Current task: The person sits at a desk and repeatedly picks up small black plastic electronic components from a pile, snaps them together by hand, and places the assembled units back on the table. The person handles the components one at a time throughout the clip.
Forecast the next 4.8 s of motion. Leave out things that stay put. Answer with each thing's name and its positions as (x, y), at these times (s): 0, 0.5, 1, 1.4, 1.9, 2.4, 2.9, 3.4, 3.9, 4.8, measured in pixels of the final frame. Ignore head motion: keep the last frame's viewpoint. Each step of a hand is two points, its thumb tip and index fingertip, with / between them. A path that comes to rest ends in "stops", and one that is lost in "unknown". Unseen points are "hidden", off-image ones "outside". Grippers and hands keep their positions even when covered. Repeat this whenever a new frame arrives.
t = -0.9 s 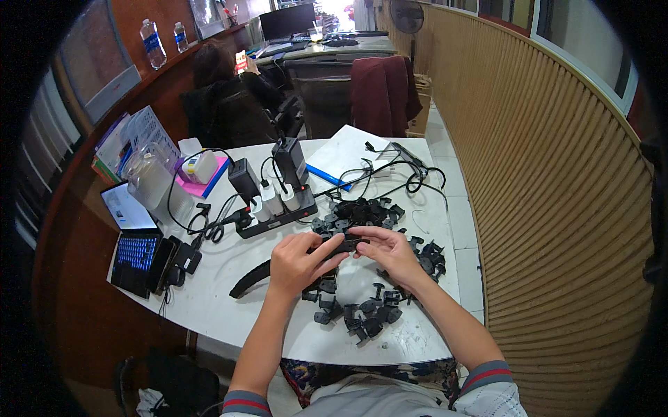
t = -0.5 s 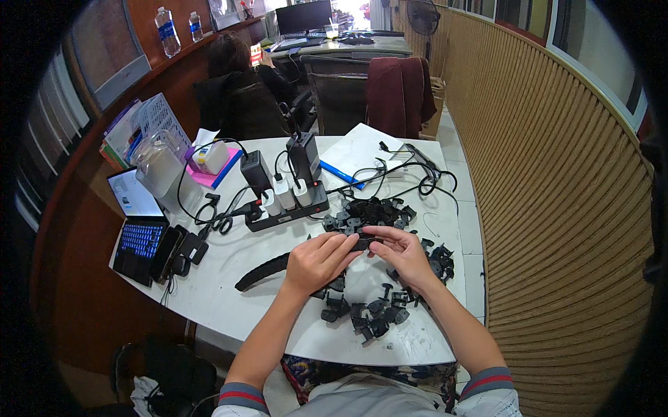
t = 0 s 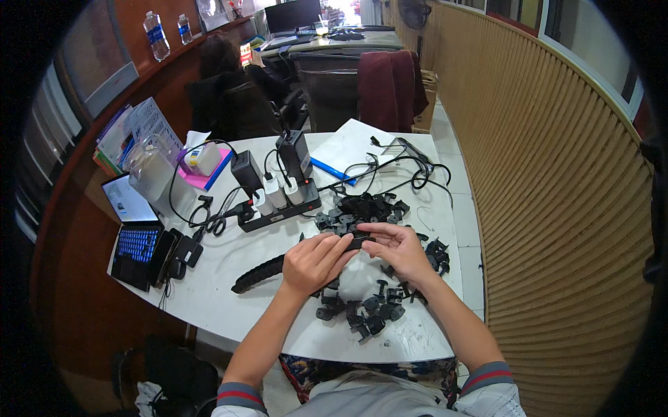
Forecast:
long black plastic link chain: (279, 265) (280, 264) (264, 261) (265, 262) (269, 266) (273, 264) (284, 259) (282, 259) (276, 262) (277, 261)
small black plastic chain link: hidden hidden (392, 260) (374, 240) (371, 236) (376, 233) (379, 228) (374, 227) (369, 232) (364, 236)
left hand: (353, 250)/(348, 237) (353, 253)/(353, 238) (332, 238)/(328, 222) (338, 243)/(326, 232) (343, 244)/(329, 236) (345, 245)/(338, 230) (358, 243)/(350, 228) (356, 243)/(347, 229) (353, 247)/(342, 234) (351, 248)/(343, 234)
right hand: (362, 247)/(358, 228) (362, 255)/(359, 231) (383, 272)/(387, 252) (378, 254)/(367, 233) (370, 244)/(370, 227) (374, 239)/(371, 224) (373, 235)/(373, 221) (377, 229)/(374, 214) (369, 234)/(361, 226) (365, 237)/(358, 228)

